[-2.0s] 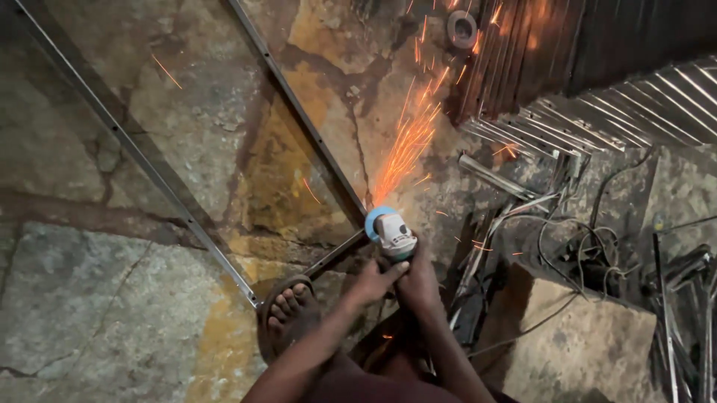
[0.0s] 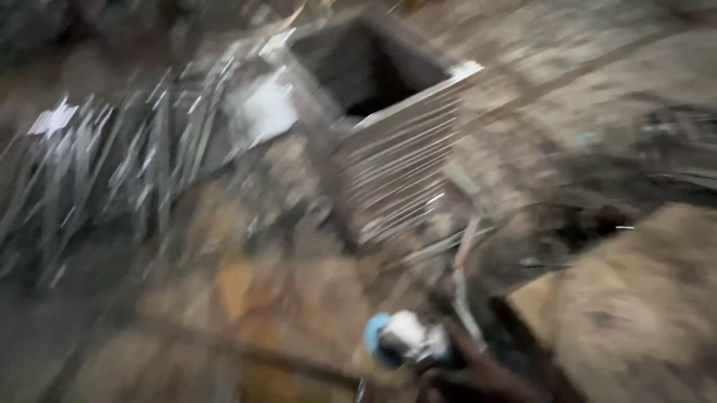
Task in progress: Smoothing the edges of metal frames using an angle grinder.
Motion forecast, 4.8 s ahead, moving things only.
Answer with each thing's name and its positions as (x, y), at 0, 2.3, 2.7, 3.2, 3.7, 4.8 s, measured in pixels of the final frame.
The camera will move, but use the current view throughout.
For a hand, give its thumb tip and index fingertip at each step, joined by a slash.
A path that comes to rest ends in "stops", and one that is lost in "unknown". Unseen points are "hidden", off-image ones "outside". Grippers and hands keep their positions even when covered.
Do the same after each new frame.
angle grinder with blue disc: (412, 340) hidden (426, 332) (367, 345) (359, 340) (282, 299)
left hand: (286, 375)/(281, 400) outside outside outside outside outside

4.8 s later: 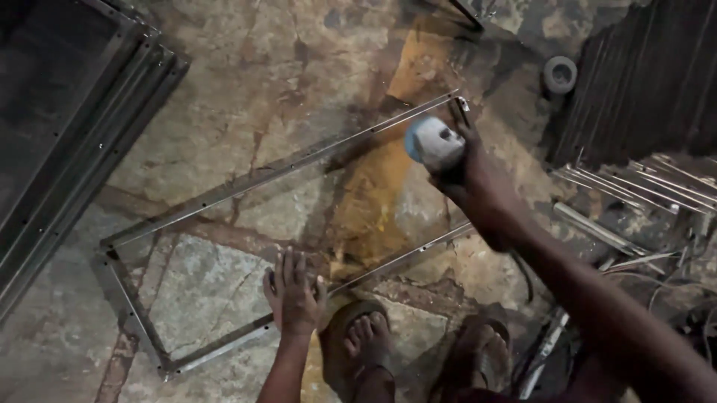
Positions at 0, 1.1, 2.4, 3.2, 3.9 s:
angle grinder with blue disc: (441, 150) (370, 130) (291, 162) (199, 210) (614, 247)
rectangular metal frame: (297, 235) (298, 235) (301, 225) (313, 215) (311, 227)
left hand: (319, 279)/(301, 254) (314, 279)/(296, 254) (315, 281)/(289, 249) (316, 276)/(296, 251) (329, 265)/(310, 241)
right hand: (432, 182)/(454, 128) (363, 150)/(386, 112) (287, 191)/(301, 148) (210, 242)/(214, 185) (606, 268)/(631, 215)

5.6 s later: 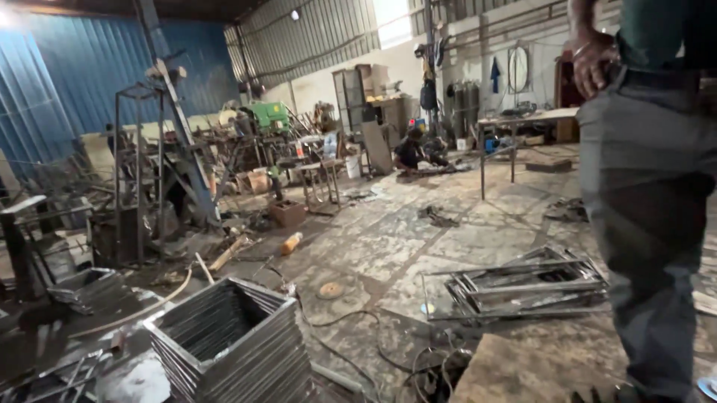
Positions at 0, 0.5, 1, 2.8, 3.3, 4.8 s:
right hand: (337, 396)/(332, 375) outside/(276, 392) outside unknown

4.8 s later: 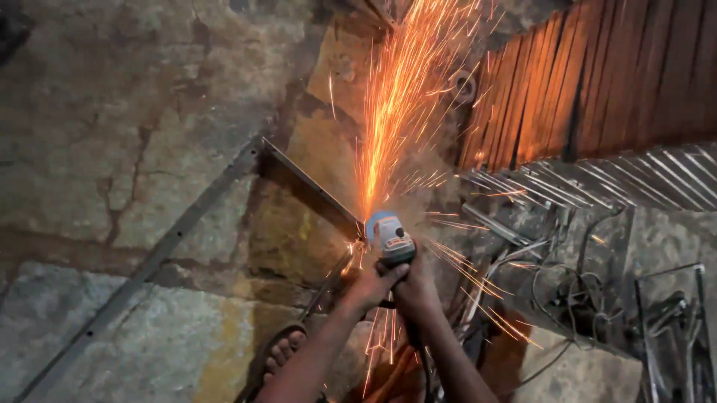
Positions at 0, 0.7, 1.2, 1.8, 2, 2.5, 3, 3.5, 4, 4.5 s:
left hand: (407, 267)/(396, 244) (404, 265)/(403, 265) (405, 264)/(398, 252) (400, 265)/(401, 259) (401, 264)/(400, 258) (398, 265)/(397, 257) (402, 267)/(391, 246) (404, 266)/(402, 261) (402, 270)/(400, 264) (406, 271)/(405, 268)

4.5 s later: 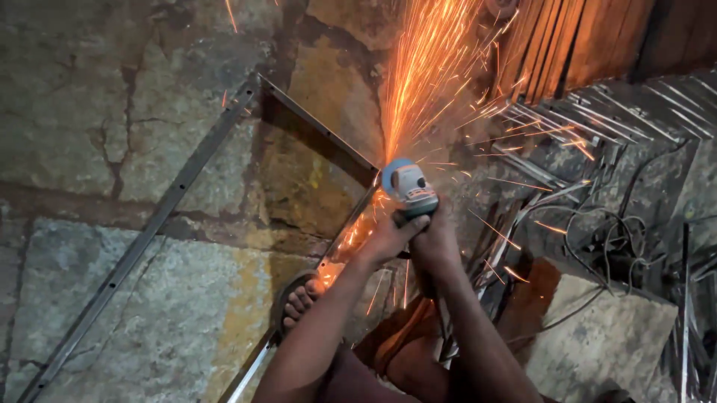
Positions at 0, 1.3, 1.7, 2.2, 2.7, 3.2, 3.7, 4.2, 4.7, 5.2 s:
angle grinder with blue disc: (413, 193) (401, 200) (406, 199) (403, 197) (402, 190) (403, 198) (402, 204) (399, 213) (372, 176) (354, 157)
left hand: (424, 221)/(422, 218) (414, 228)/(412, 226) (418, 229)/(417, 228) (414, 224)/(406, 231) (413, 217)/(414, 200) (415, 222)/(417, 218) (416, 236)/(415, 230) (417, 240)/(418, 232) (391, 206)/(391, 203) (372, 185)/(367, 171)
right hand: (399, 220)/(426, 193) (388, 225)/(421, 197) (395, 223)/(419, 200) (390, 219)/(422, 193) (395, 219)/(428, 192) (386, 219)/(422, 189) (398, 235)/(417, 196) (395, 239)/(409, 200) (362, 207)/(396, 166) (357, 191)/(381, 146)

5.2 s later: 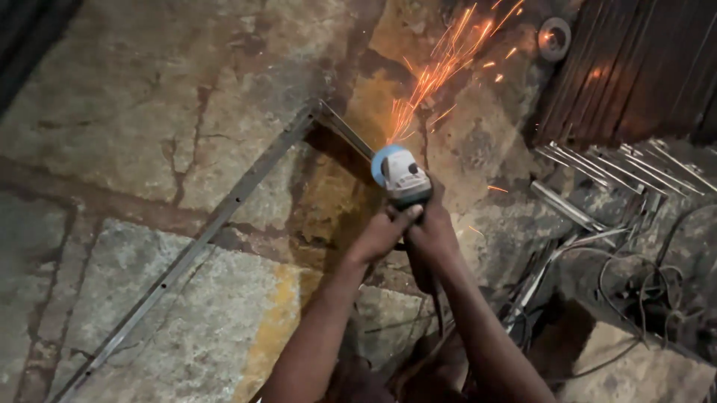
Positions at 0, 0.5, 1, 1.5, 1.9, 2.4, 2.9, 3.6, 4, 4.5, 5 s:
angle grinder with blue disc: (406, 182) (409, 181) (464, 206) (554, 246) (584, 256) (482, 214) (383, 175) (367, 161) (364, 167) stops
rectangular metal frame: (230, 285) (230, 285) (230, 285) (203, 263) (145, 281) (114, 303) (149, 269) stops
left hand: (420, 212)/(414, 196) (421, 211)/(418, 196) (338, 266)/(332, 251) (282, 311)/(285, 295) (196, 353)/(183, 339) (253, 324)/(248, 308) (385, 202)/(391, 204) (383, 190)/(386, 185) (379, 192)/(376, 179) (377, 191)/(382, 189) (379, 188)/(379, 175)
right hand: (405, 214)/(434, 176) (404, 210)/(434, 175) (445, 220)/(457, 213) (534, 267)/(543, 234) (559, 279)/(593, 246) (463, 243)/(505, 212) (378, 200)/(406, 157) (372, 195)/(390, 138) stops

